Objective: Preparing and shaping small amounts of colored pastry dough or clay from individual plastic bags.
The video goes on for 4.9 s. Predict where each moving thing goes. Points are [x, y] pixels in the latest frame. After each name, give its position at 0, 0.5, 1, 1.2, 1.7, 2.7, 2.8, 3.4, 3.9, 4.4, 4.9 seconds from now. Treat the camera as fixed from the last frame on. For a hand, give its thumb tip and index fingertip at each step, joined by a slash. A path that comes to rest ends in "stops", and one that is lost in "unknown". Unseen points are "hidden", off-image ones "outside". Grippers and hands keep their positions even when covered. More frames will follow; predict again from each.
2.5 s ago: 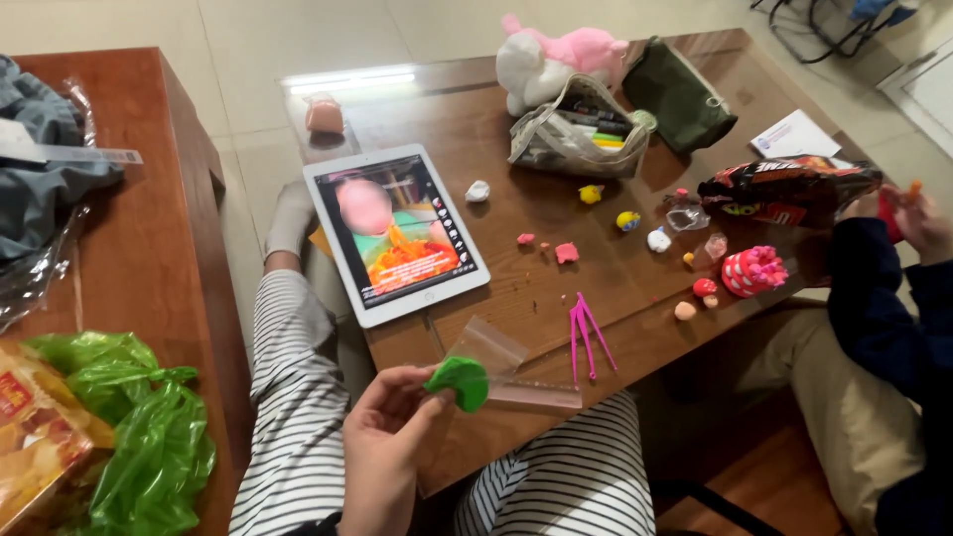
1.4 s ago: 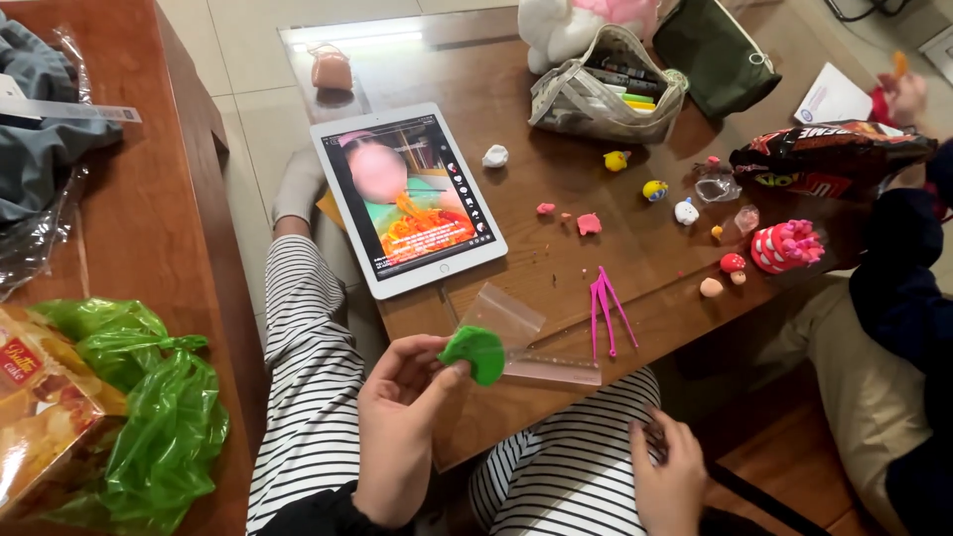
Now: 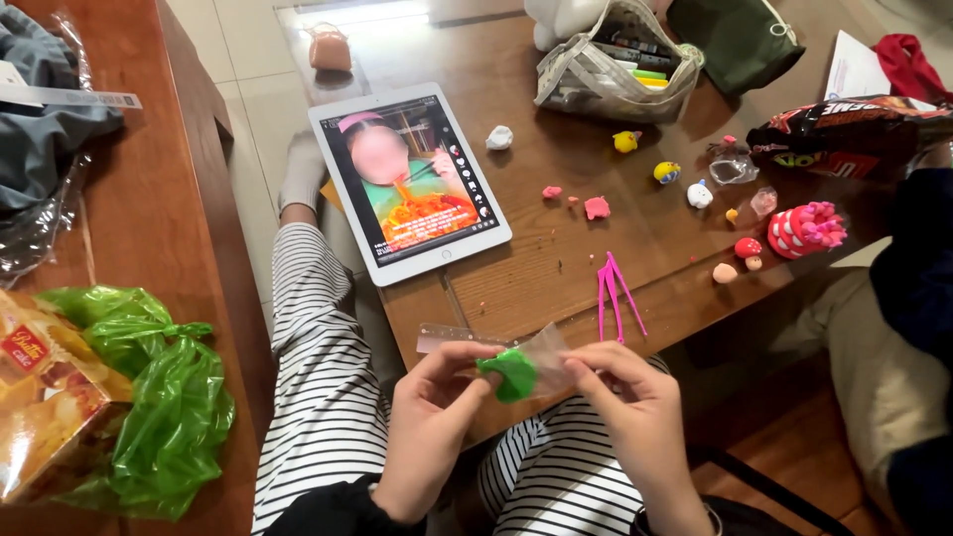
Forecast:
green clay lump: [511, 374] [479, 334] [482, 335] [487, 352] [501, 368] [531, 398] [535, 394] [526, 384] [533, 403] [532, 417] [625, 341]
small clear zip bag: [539, 360] [499, 356] [499, 360] [520, 372] [532, 369] [551, 399] [556, 394] [552, 391] [544, 396] [538, 411] [451, 344]
left hand: [490, 384]/[494, 350] [515, 391]/[514, 402] [511, 396]/[512, 401] [518, 406]/[517, 411] [528, 404]/[501, 328] [512, 411]/[515, 403] [505, 409]/[517, 379] [509, 416]/[515, 339] [514, 440]/[503, 424] [505, 445]/[501, 428] [421, 395]/[418, 352]
right hand: [571, 371]/[562, 361] [518, 400]/[521, 391] [519, 394]/[519, 385] [534, 390]/[535, 378] [556, 386]/[568, 371] [556, 430]/[551, 389] [562, 419]/[556, 386] [562, 398]/[556, 373] [554, 424]/[543, 391] [541, 430]/[530, 411] [634, 354]/[626, 339]

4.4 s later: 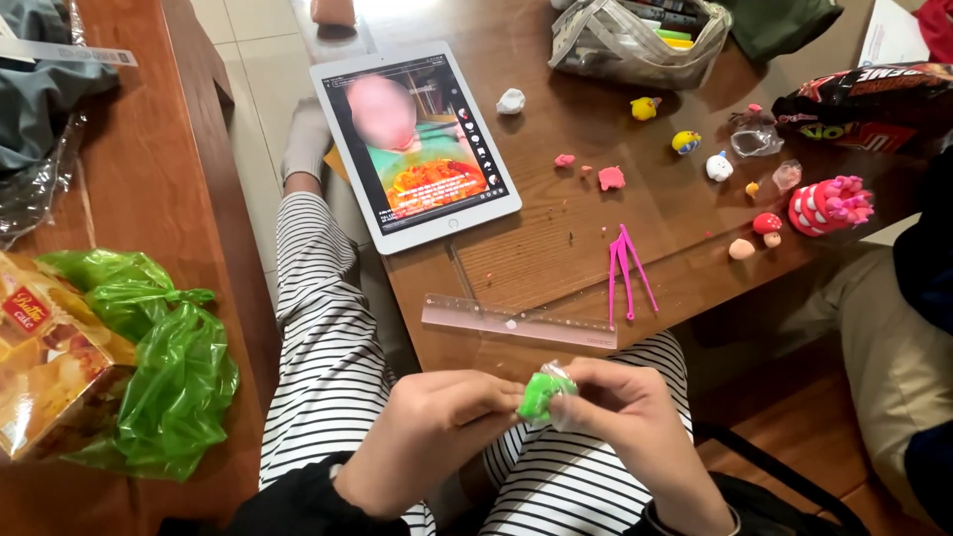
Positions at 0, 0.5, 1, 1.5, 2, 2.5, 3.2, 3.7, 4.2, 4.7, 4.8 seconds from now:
green clay lump: [545, 396] [642, 321] [621, 316] [627, 307] [588, 295] [525, 373] [595, 248] [527, 256] [506, 241] [436, 215] [438, 215]
small clear zip bag: [551, 390] [463, 320] [325, 113] [486, 59] [498, 44] stops
left hand: [518, 423]/[514, 406] [432, 371]/[429, 327] [320, 136]/[317, 111] [472, 45]/[478, 29] [521, 185]/[521, 124] [494, 371]/[493, 307] [500, 255]/[502, 214] [496, 260]/[505, 233] [473, 249]/[487, 227] [414, 228]/[408, 210] [415, 229]/[409, 211]
right hand: [554, 409]/[543, 390] [651, 334]/[643, 319] [625, 318]/[614, 303] [639, 315]/[621, 303] [590, 324]/[608, 302] [531, 392]/[565, 363] [604, 273]/[636, 233] [565, 272]/[570, 236] [522, 290]/[519, 274] [542, 263]/[549, 252] [529, 263]/[529, 252]

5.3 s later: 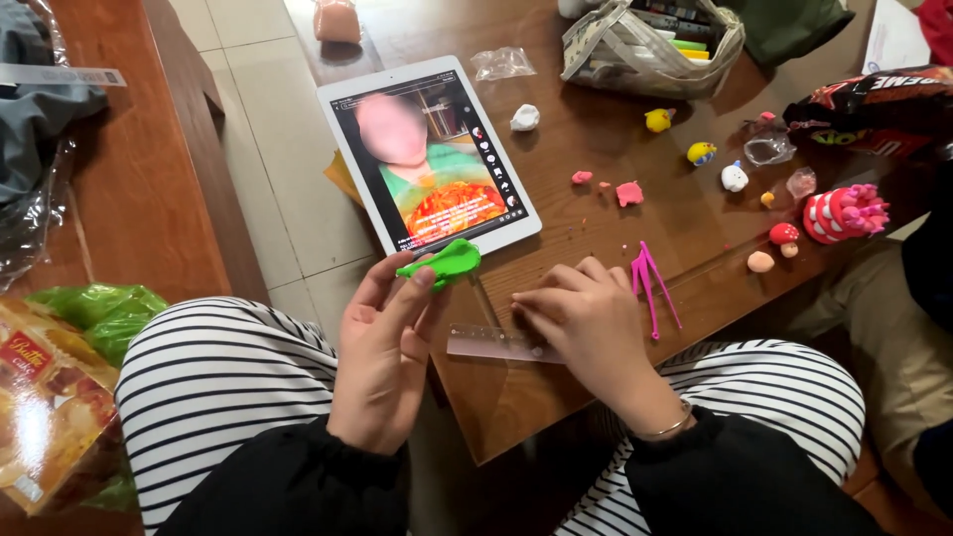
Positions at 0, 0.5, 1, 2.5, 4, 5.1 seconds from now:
right hand: [522, 307]/[520, 300] [664, 225]/[666, 221] [627, 247]/[633, 247] [579, 228]/[586, 224] [691, 217]/[704, 216] [747, 229]/[760, 215]

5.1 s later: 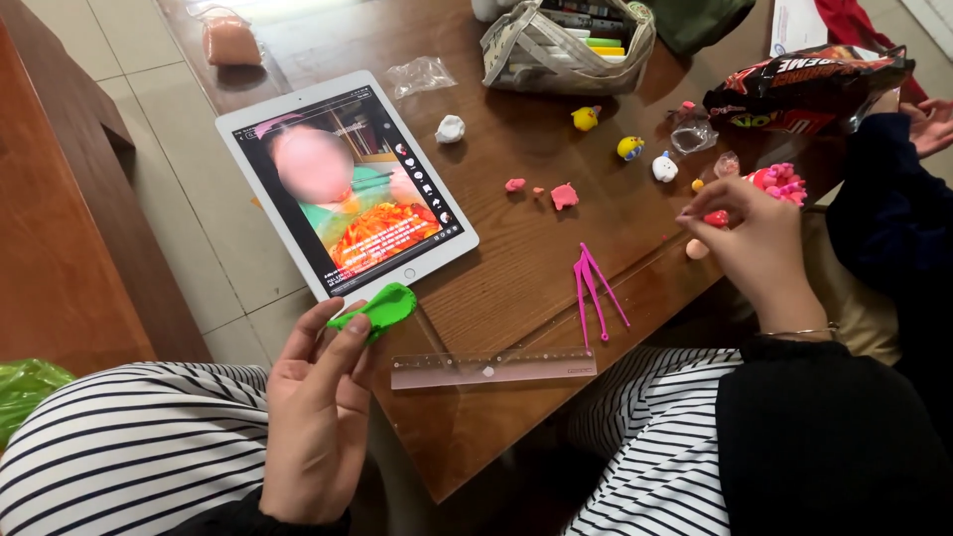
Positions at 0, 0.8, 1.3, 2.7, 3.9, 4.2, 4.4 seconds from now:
green clay lump: [380, 310] [384, 309] [382, 312] [406, 320] [467, 334] [474, 316] [468, 322]
small peach clay ball: [697, 249] hidden hidden [535, 246] stops
left hand: [351, 332]/[345, 304] [357, 332]/[348, 303] [358, 334]/[348, 306] [382, 342]/[375, 310] [442, 365]/[425, 298] [452, 372]/[437, 294] [444, 367]/[445, 291]
right hand: [685, 227]/[695, 213] [672, 246]/[669, 238] [627, 228]/[646, 202] [534, 255]/[542, 240] [502, 325]/[489, 315] [503, 322]/[499, 294] [473, 363]/[452, 328]

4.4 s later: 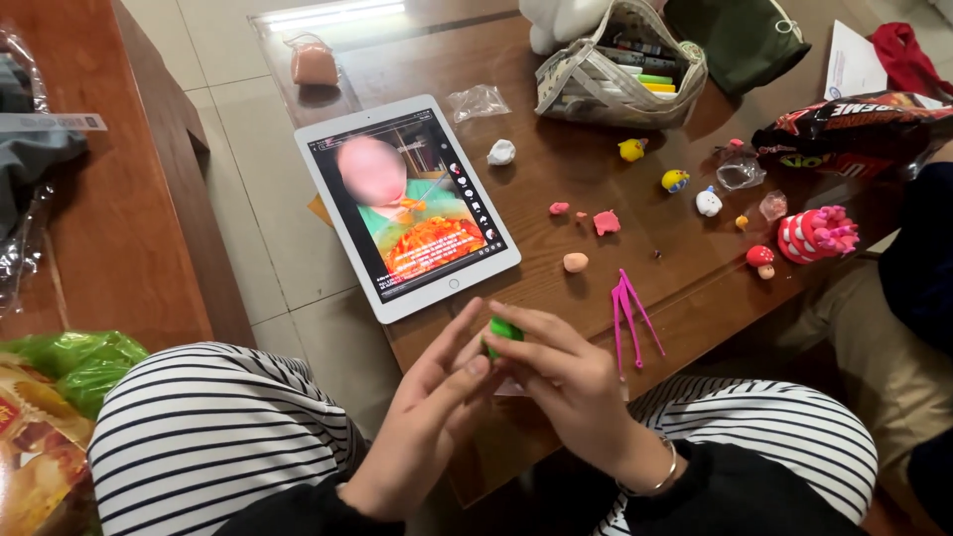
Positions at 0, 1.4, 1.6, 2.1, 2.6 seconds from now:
green clay lump: [502, 335] [533, 315] stops
bag of peach clay: [314, 64] [403, 44] [480, 155] [518, 335] [487, 345]
left hand: [481, 372]/[484, 303] [423, 70]/[395, 12] [520, 182]/[491, 111] [544, 365]/[527, 287] [516, 357]/[498, 299]
right hand: [506, 372]/[490, 337] [621, 302]/[605, 288] [722, 269]/[694, 307] [542, 372]/[538, 352] [520, 373]/[517, 357]

